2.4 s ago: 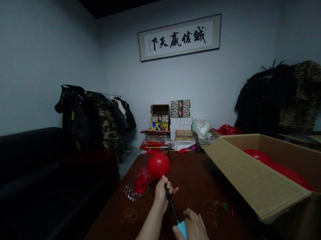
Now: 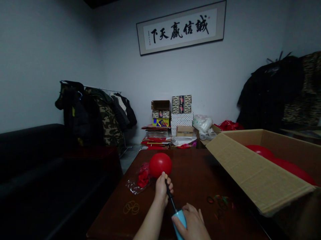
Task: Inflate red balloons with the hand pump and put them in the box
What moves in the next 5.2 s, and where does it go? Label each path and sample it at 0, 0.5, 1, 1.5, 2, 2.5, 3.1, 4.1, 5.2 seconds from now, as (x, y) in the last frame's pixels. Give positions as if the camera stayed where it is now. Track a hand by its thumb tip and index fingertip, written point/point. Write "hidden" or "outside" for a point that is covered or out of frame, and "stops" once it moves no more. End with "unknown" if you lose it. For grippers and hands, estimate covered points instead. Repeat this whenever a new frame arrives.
red balloon: (160, 165) (145, 164) (155, 160) (162, 162) (146, 162) (143, 160) (153, 159) (148, 163) (144, 163)
blue and black hand pump: (179, 219) (181, 233) (186, 229) (179, 212) (178, 226) (182, 230) (172, 201) (185, 229) (183, 235)
left hand: (166, 170)/(167, 179) (153, 164)/(153, 171) (162, 169)/(163, 178) (167, 172)/(169, 182) (153, 166)/(154, 175) (149, 163)/(149, 171) (161, 165)/(162, 174) (154, 163)/(155, 172) (152, 162)/(153, 170)

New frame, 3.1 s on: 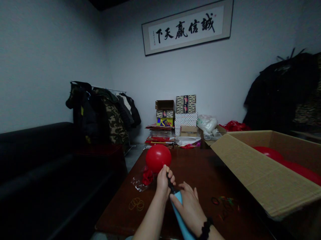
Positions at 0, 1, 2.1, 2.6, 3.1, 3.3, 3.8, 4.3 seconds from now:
red balloon: (159, 157) (154, 161) (150, 162) (157, 156) (164, 163) (161, 160) (151, 157) (152, 160)
blue and black hand pump: (177, 199) (190, 227) (188, 233) (190, 226) (185, 210) (186, 212) (190, 227) (189, 227)
left hand: (167, 163)/(167, 173) (160, 162)/(160, 170) (158, 161)/(159, 169) (164, 164)/(165, 172) (171, 170)/(173, 180) (169, 168)/(172, 177) (158, 159)/(159, 167) (161, 164)/(162, 172)
right hand: (173, 195)/(175, 191) (183, 225)/(186, 224) unknown

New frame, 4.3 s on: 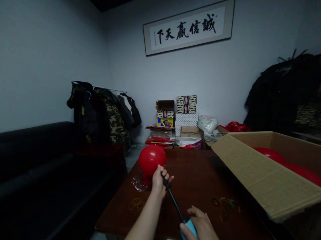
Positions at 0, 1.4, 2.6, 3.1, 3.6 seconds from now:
red balloon: (152, 160) (158, 160) (166, 164) (169, 164) (180, 156)
blue and black hand pump: (189, 227) (190, 225) (185, 215) (184, 218) (187, 221)
left hand: (160, 163)/(162, 172) (165, 167)/(166, 176) (176, 175)/(179, 186) (174, 175)/(178, 187) (179, 176)/(182, 188)

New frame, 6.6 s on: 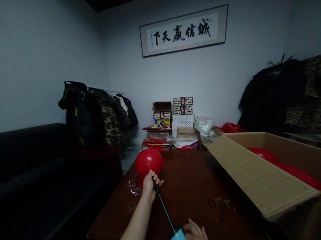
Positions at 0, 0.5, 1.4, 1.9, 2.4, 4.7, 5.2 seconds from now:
red balloon: (149, 163) (156, 165) (157, 169) (151, 166) (164, 164) (164, 170) (155, 159)
blue and black hand pump: (178, 235) (185, 226) (182, 225) (186, 239) (186, 222) (183, 221) (187, 233)
left hand: (153, 167)/(153, 175) (163, 171)/(163, 180) (161, 170)/(161, 180) (156, 167)/(155, 175) (168, 175)/(169, 185) (170, 176)/(172, 187) (162, 166)/(162, 176)

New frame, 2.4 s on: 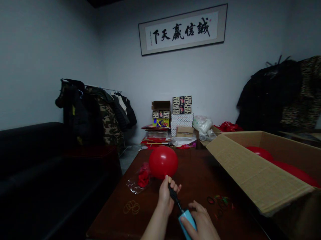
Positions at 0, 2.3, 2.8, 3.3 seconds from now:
red balloon: (163, 163) (163, 168) (155, 158) (163, 164)
blue and black hand pump: (186, 219) (182, 218) (186, 230) (186, 220)
left hand: (168, 173)/(169, 183) (169, 174)/(171, 185) (162, 164)/(162, 174) (170, 170)/(171, 180)

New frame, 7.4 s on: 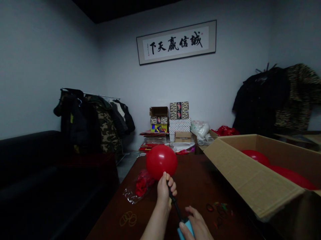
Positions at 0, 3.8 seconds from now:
red balloon: (161, 161) (159, 169)

